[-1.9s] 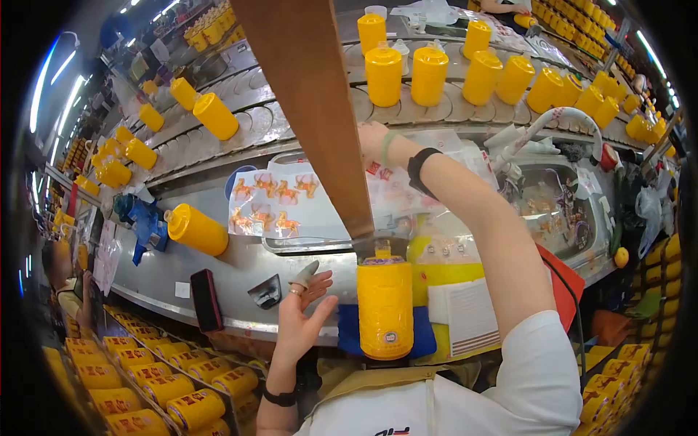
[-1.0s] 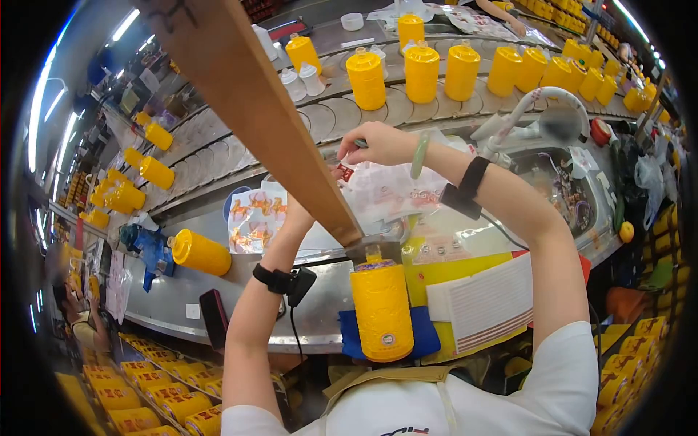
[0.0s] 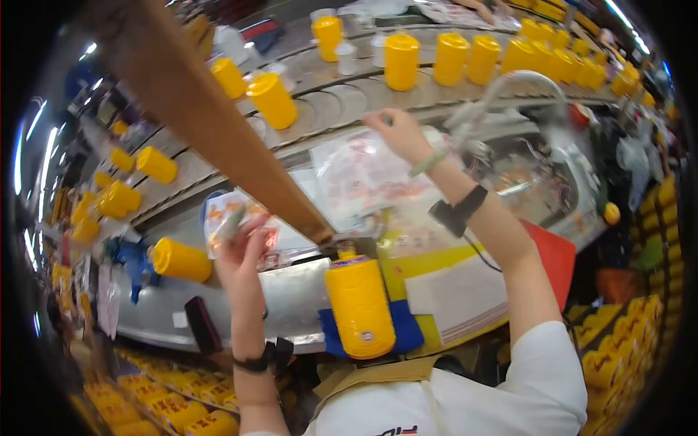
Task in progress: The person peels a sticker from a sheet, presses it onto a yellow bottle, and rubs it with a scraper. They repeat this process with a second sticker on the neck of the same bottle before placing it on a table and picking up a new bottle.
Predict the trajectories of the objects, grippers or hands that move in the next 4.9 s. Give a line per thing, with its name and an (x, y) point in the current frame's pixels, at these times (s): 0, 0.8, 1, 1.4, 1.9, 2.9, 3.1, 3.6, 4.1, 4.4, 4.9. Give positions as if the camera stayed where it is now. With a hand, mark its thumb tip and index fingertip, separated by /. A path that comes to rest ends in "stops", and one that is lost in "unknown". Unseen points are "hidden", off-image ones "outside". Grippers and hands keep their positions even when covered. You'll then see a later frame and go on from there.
red character sticker: (262, 231) (501, 211) (515, 198) (480, 228) (382, 295) (360, 303) stops
green and black scraper: (386, 119) (527, 192) (532, 182) (508, 213) (427, 296) (382, 261) (389, 261) (403, 298) (397, 283) stops
translucent white sticker sheet: (365, 172) (385, 171) stops
left hand: (257, 234)/(246, 211) (324, 299)/(294, 262) (316, 296)/(289, 261) (311, 296)/(283, 261) (351, 299)/(332, 265) (363, 319)/(334, 273) (361, 318)/(332, 272) (353, 316)/(325, 275) (342, 293)/(327, 262) stops
right hand: (364, 121)/(372, 126) (509, 192)/(508, 190) (518, 186)/(519, 184) (514, 187)/(517, 181) (398, 296)/(389, 286) (346, 279)/(364, 254) (357, 272)/(367, 253) (374, 309)/(377, 266) (363, 291)/(369, 256) stops

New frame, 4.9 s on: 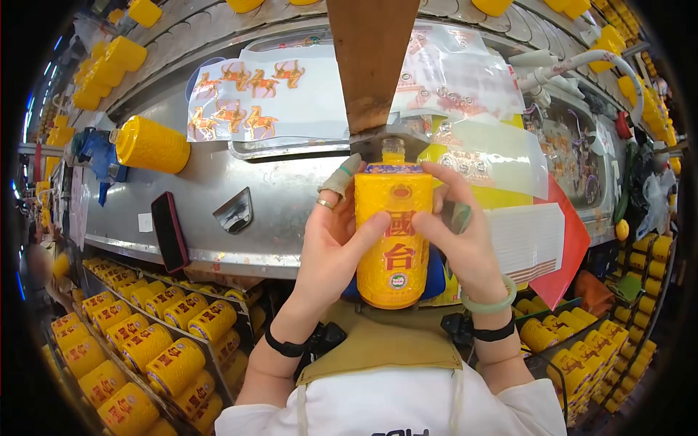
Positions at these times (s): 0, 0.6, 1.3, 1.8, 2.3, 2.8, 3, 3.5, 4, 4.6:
green and black scraper: (458, 217) (460, 216) (458, 218) (459, 216) (412, 181) (463, 165) (453, 190) (448, 185) (447, 179) (460, 239)
left hand: (386, 216)/(361, 161) (380, 213)/(355, 162) (388, 217)/(360, 161) (387, 218)/(358, 162) (404, 232)/(361, 165) (388, 193)/(369, 152) (393, 191)/(375, 154) (385, 191)/(375, 154) (352, 206)/(358, 172) (371, 241)/(359, 193)
right hand: (410, 220)/(424, 170) (414, 216)/(425, 168) (408, 221)/(423, 170) (412, 219)/(425, 169) (446, 171)/(425, 137) (438, 172)/(442, 140) (410, 200)/(422, 170) (409, 196)/(425, 157) (447, 181)/(439, 158) (422, 246)/(437, 203)

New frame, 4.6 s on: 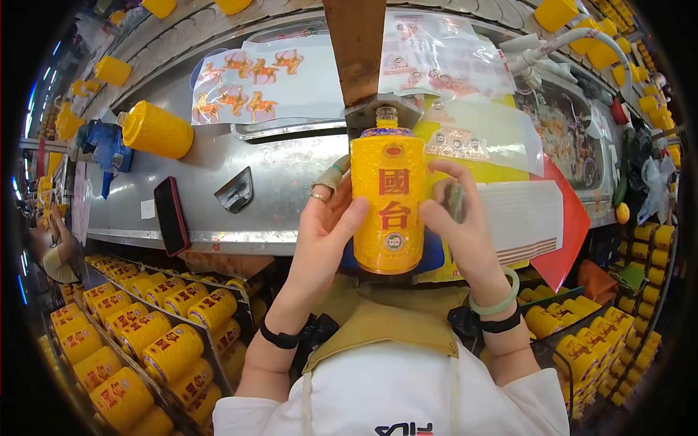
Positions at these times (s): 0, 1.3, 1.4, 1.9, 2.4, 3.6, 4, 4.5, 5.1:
green and black scraper: (454, 201) (402, 249) (416, 217) (437, 188) (481, 180) (496, 216) (463, 207) (446, 201) (452, 206)
left hand: (366, 201)/(354, 160) (355, 194)/(354, 161) (358, 201)/(354, 163) (406, 264)/(383, 202) (352, 273)/(350, 249) (291, 286)/(290, 290) (387, 285)/(357, 189) (392, 259)/(376, 190) (398, 226)/(358, 154)
right hand: (416, 207)/(430, 168) (418, 274)/(401, 271) (428, 262)/(414, 256) (445, 187)/(453, 162) (487, 181)/(492, 155) (491, 220)/(504, 189) (438, 200)/(438, 173) (410, 211)/(421, 163) (417, 221)/(424, 164)

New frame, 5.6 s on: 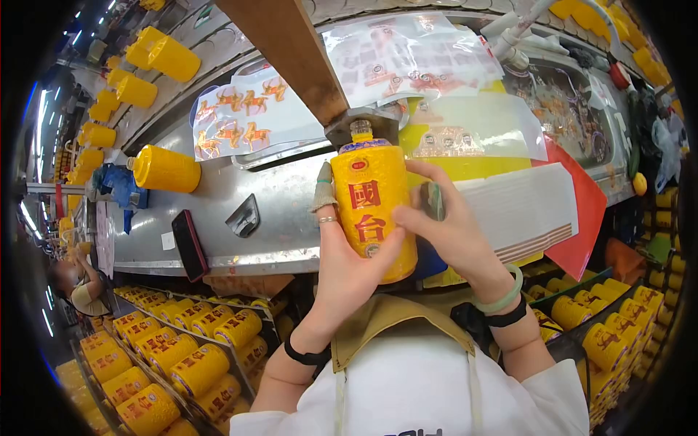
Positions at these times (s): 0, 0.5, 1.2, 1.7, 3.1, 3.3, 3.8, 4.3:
green and black scraper: (432, 202) (425, 210) (426, 212) (438, 192) hidden (365, 278) (385, 298) (454, 136)
left hand: (404, 228)/(360, 196) (356, 221)/(342, 182) (364, 226)/(335, 176) (370, 228)/(335, 174) (398, 273)/(345, 203) (395, 267)/(341, 204) (400, 265)/(355, 196) (385, 270)/(338, 202)
right hand: (395, 214)/(403, 170) (378, 227)/(401, 171) (379, 226)/(400, 171) (412, 211)/(415, 169) (397, 161)/(376, 130) (397, 301)/(371, 306) (419, 303)/(397, 305) (463, 128)/(457, 99)

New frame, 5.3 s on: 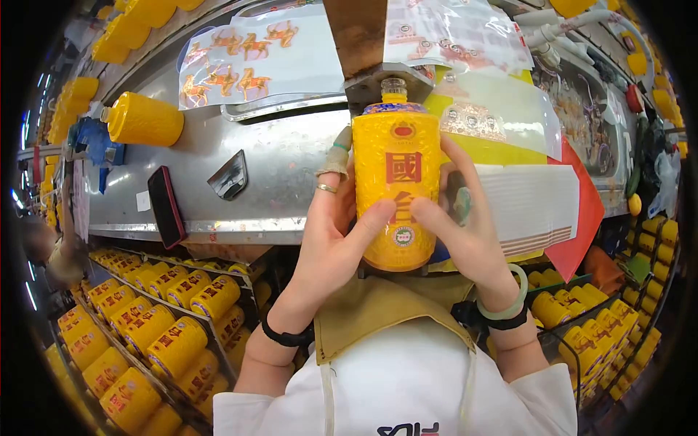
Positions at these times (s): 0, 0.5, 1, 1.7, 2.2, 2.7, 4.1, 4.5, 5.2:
red character sticker: (404, 183) (400, 182) (399, 184) (403, 184) (403, 182) (403, 182) (403, 182) (403, 182) (381, 182)
green and black scraper: (459, 203) (466, 187) (475, 166) (448, 75) (485, 89) (393, 197) (455, 141) (400, 315) (485, 155)
left hand: (393, 202)/(356, 134) (394, 203)/(358, 136) (431, 220)/(386, 160) (303, 203)/(327, 144) (439, 262)/(413, 160) (348, 219)/(330, 165) (347, 221)/(341, 165) (360, 275)/(335, 189) (405, 257)/(409, 206)
right hand: (412, 209)/(437, 140) (463, 187)/(467, 137) (487, 172)/(485, 152) (478, 88)/(454, 56) (497, 96)/(488, 59) (422, 226)/(383, 226) (472, 152)/(472, 131) (440, 291)/(427, 296) (500, 154)/(510, 123)

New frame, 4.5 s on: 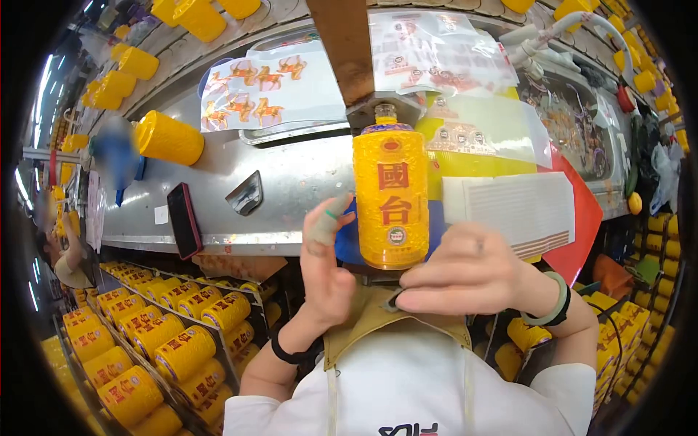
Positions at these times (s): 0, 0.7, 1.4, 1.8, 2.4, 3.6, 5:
red character sticker: (394, 190) (377, 191) (380, 191) (408, 199) (407, 194) (396, 189) hidden
green and black scraper: (394, 301) (463, 161) (429, 234) (392, 184) (417, 136) (436, 194) (495, 151)
left hand: (358, 264)/(337, 196) (403, 260)/(400, 210) (391, 252)/(348, 196) (395, 258)/(345, 197) (395, 256)/(347, 199) (404, 246)/(352, 159) (397, 263)/(403, 233)
right hand: (430, 281)/(415, 280) (476, 159)/(481, 131) (446, 265)/(433, 253) (411, 188)/(392, 171) (423, 180)/(413, 171) (444, 186)/(450, 160) (502, 149)/(509, 128)

